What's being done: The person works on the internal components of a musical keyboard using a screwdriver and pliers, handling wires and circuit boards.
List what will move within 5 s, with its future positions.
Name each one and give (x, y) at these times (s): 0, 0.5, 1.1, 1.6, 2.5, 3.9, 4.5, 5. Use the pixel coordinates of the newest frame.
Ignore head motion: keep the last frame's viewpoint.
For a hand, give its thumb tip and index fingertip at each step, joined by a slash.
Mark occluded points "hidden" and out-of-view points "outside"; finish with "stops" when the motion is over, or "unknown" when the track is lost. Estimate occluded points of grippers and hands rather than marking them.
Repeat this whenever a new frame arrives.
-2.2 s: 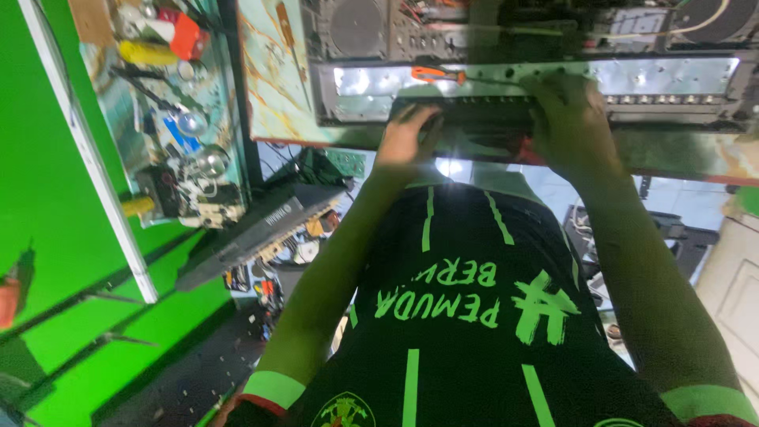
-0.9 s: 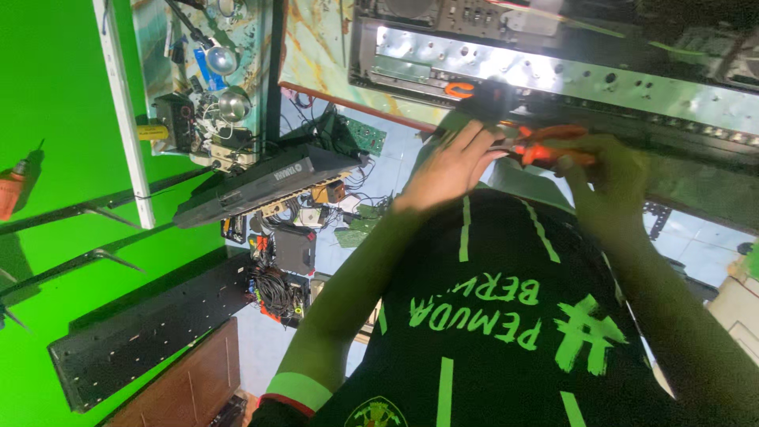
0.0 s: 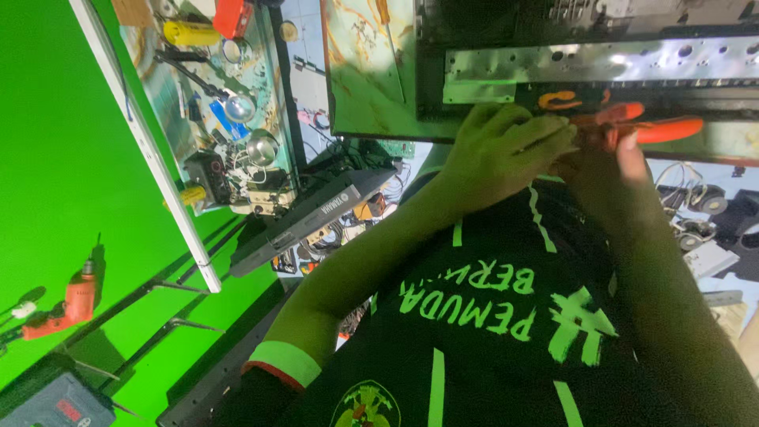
red-handled long-nose pliers: (617, 126) (667, 59) outside outside outside outside outside outside
left hand: (552, 154)/(570, 131) (591, 118)/(608, 78) (514, 34)/outside (515, 31)/(519, 5) (510, 31)/outside (508, 27)/outside (513, 27)/outside (510, 36)/outside
right hand: (635, 126)/(569, 109) (682, 55)/(643, 56) outside outside outside outside outside outside

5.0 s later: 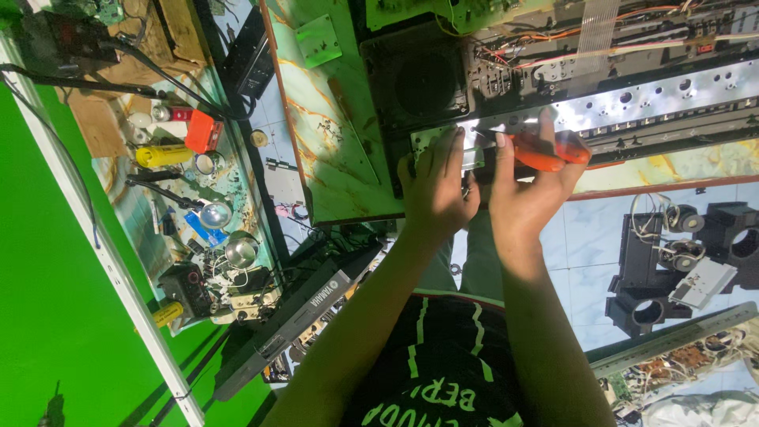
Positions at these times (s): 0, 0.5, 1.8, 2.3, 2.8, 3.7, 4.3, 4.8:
red-handled long-nose pliers: (534, 147) (550, 147) (567, 152) (567, 146) (569, 145) (538, 173) (531, 149) (514, 152)
left hand: (470, 181)/(460, 128) (473, 177)/(464, 128) (479, 180)/(478, 132) (468, 173)/(471, 130) (484, 176)/(485, 126) (508, 179)/(530, 171) (506, 164)/(525, 150) (496, 166)/(521, 146)
right hand: (500, 141)/(549, 111) (530, 135)/(539, 124) (574, 146)/(571, 134) (563, 143)/(563, 131) (548, 143)/(567, 118) (559, 187)/(562, 154) (540, 144)/(532, 121) (521, 159)/(514, 134)

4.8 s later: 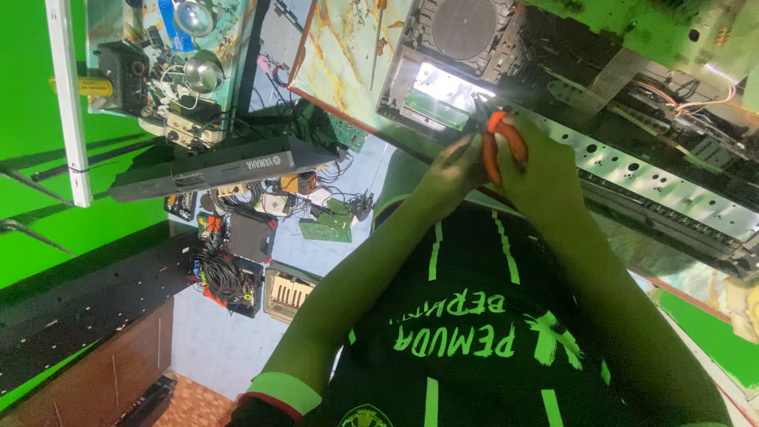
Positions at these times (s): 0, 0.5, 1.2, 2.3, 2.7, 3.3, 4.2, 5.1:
red-handled long-nose pliers: (496, 133) (493, 131) (492, 139) (499, 152) (508, 151) (508, 142) (541, 130) (534, 142)
left hand: (474, 139)/(500, 138) (475, 139)/(499, 140) (475, 142)/(499, 139) (500, 142)/(501, 137) (510, 146)/(516, 154) (469, 130)/(474, 69) (474, 128)/(474, 68) (467, 126)/(485, 83)
right hand: (498, 141)/(504, 118) (490, 142)/(498, 116) (484, 181)/(501, 126) (478, 190)/(499, 140) (501, 162)/(512, 141) (508, 158)/(516, 152) (545, 136)/(541, 125) (517, 162)/(563, 120)

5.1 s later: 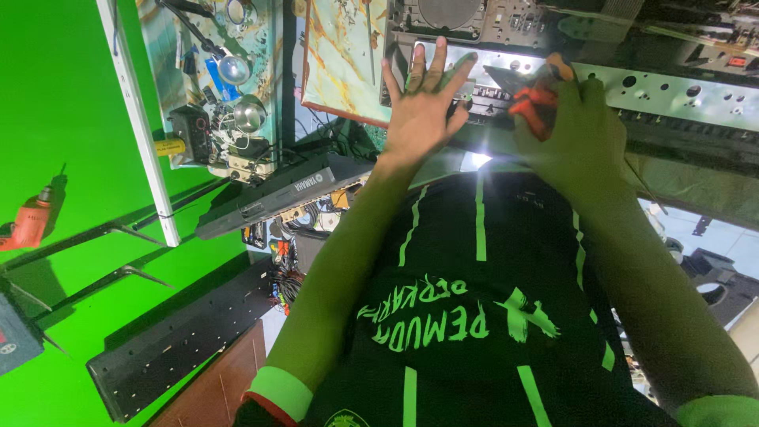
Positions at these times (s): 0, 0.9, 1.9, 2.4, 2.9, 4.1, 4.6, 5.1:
red-handled long-nose pliers: (528, 100) (519, 105) (609, 106) (656, 81) outside stops
orange-and-black screwdriver: (563, 74) (550, 82) (551, 97) (583, 72) (740, 61) (588, 82) (538, 1) outside
left hand: (464, 103)/(471, 56) (454, 104)/(465, 57) (526, 112)/(541, 82) (565, 99)/(572, 54) (514, 71)/(535, 35) (489, 13)/outside (498, 26)/outside outside
right hand: (517, 125)/(553, 69) (512, 138)/(537, 91) (590, 134)/(624, 86) (604, 116)/(612, 108) (541, 56)/(539, 46) (508, 30)/(508, 20) (520, 6)/outside outside

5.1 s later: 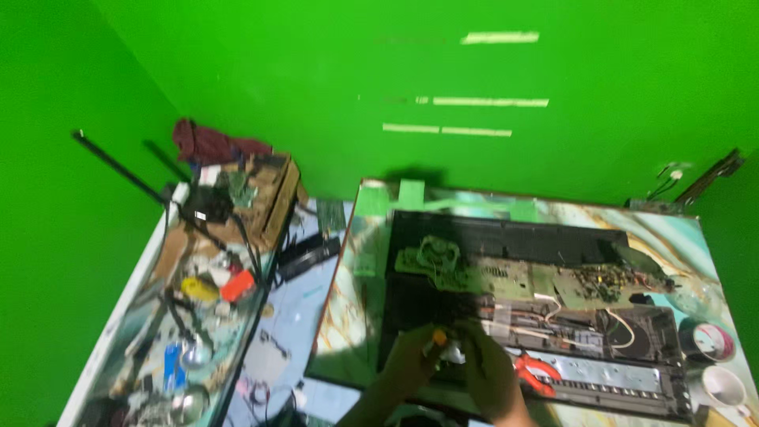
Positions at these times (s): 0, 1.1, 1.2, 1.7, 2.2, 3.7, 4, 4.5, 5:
orange-and-black screwdriver: (439, 339) (425, 302) (426, 315) (422, 326) (417, 342) (491, 332) (500, 340) (466, 319) (450, 322)
left hand: (445, 337)/(446, 327) (428, 318)/(438, 307) (427, 320)/(431, 315) (414, 330)/(418, 315) (420, 355)/(422, 347) (412, 388)/(411, 381) (416, 387)/(411, 379) (410, 392)/(412, 389) (413, 393)/(415, 394)
right hand: (462, 339)/(459, 317) (424, 308)/(425, 283) (420, 317)/(426, 285) (418, 333)/(414, 310) (414, 352)/(407, 334) (429, 370)/(425, 374) (442, 375)/(437, 380) (446, 383)/(452, 380) (445, 390)/(447, 388)

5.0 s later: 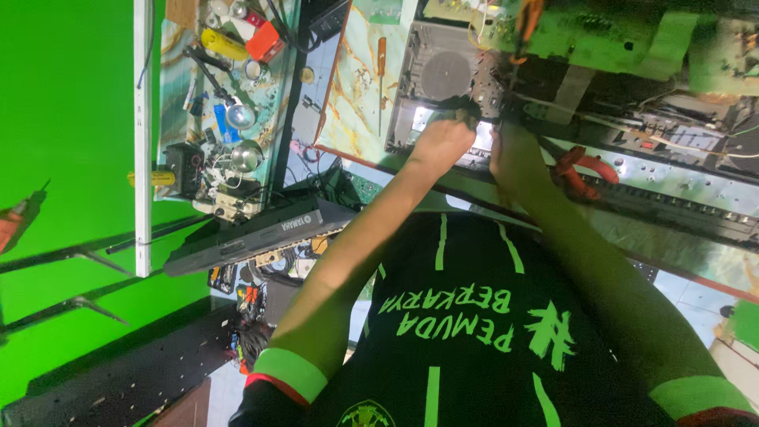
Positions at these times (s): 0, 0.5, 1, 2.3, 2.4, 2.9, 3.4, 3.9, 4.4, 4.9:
orange-and-black screwdriver: (523, 47) (470, 51) (421, 104) (453, 83) stops
left hand: (456, 137)/(458, 139) (446, 135)/(447, 135) (456, 131)/(460, 130) (422, 90)/(502, 77) (425, 93)/(510, 75) (429, 144)/(490, 140) (498, 147)/(553, 154) (588, 165)/(588, 159) (605, 176)/(609, 154) (610, 170)/(616, 152)
right hand: (493, 135)/(496, 134) (496, 146)/(500, 146) (495, 156)/(500, 145) (486, 165)/(486, 134) (487, 165)/(488, 141) (462, 202)/(464, 188) (521, 215)/(525, 198) (614, 183)/(619, 171) (631, 164)/(634, 159) (634, 167)/(642, 151)

